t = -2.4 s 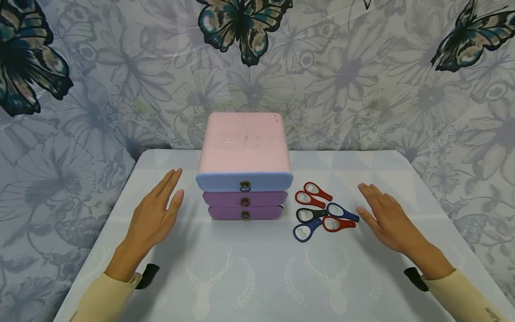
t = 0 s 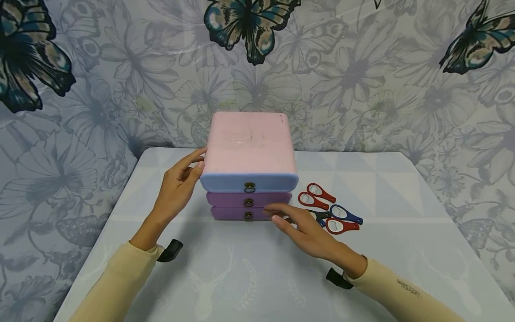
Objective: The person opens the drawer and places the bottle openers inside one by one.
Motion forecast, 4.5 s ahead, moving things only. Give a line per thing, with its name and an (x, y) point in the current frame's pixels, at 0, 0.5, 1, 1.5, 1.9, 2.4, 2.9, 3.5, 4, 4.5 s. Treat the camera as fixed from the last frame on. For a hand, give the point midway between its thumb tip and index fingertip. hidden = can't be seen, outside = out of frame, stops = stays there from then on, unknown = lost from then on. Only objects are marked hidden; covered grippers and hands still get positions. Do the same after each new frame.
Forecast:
light blue plastic drawer: (249, 182) (249, 182) (249, 182) (249, 182) (249, 182) (249, 186) (248, 193) (248, 200) (248, 205) (248, 207)
right hand: (269, 215) (252, 204) (250, 200) (247, 200) (245, 199) (244, 205) (243, 218) (242, 234) (242, 243) (242, 247)

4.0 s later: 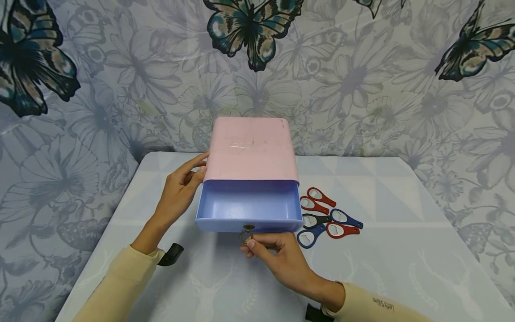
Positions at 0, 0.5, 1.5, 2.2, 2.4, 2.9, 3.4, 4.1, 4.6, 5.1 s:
right hand: (244, 245) (245, 249) (246, 263) (274, 262) (281, 257) (297, 250) (317, 239) (343, 231) (345, 231) (348, 234)

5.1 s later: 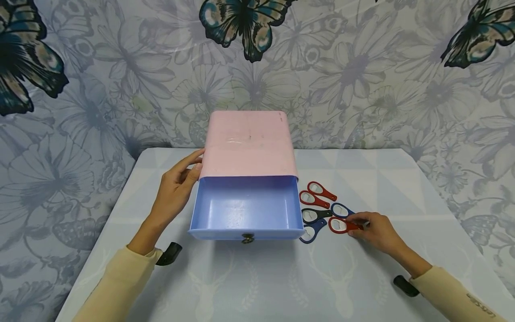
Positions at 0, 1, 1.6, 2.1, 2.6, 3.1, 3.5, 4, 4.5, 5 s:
red bottle opener: (344, 225) (346, 218) (338, 212) (333, 208) (322, 205) (300, 203) (278, 203) (247, 209) (234, 211) (233, 213)
right hand: (349, 229) (351, 222) (342, 216) (340, 212) (330, 209) (306, 206) (285, 207) (253, 212) (239, 214) (236, 216)

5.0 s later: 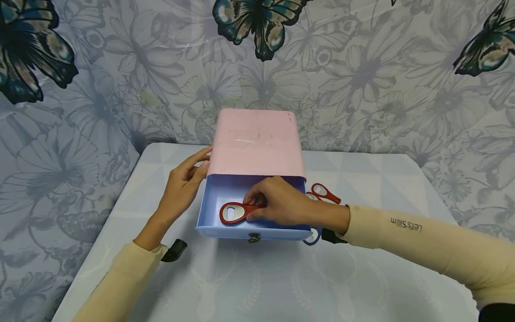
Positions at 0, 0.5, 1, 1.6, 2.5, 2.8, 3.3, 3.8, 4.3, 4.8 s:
right hand: (245, 215) (237, 216) (240, 214) (250, 209) (301, 188) (318, 184) (339, 190) (353, 201) (356, 211) (353, 216)

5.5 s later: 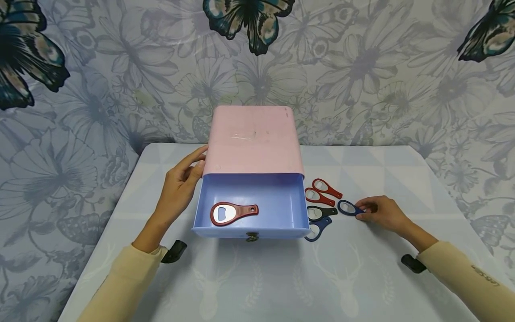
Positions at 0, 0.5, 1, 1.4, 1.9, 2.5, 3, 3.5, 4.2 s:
blue bottle opener: (352, 209) (351, 201) (346, 189) (336, 188) (322, 188) (289, 195) (268, 199) stops
right hand: (357, 214) (356, 205) (351, 194) (342, 191) (330, 192) (298, 198) (277, 203) stops

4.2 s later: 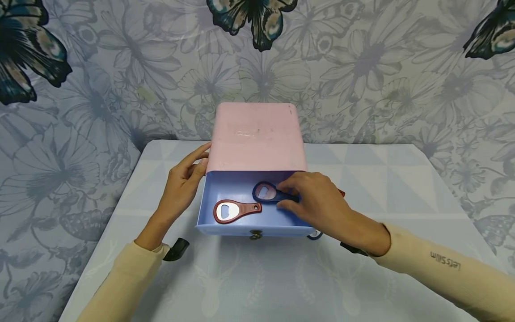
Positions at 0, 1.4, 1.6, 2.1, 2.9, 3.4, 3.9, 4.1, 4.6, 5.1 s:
light blue plastic drawer: (255, 204) (255, 204) (255, 204) (255, 204) (256, 203) (256, 201) (256, 195) (256, 193) (256, 186) (257, 183)
right hand: (278, 199) (265, 278) (261, 276) (257, 254) (251, 252) (253, 243) (251, 226) (251, 220) (251, 207) (252, 198)

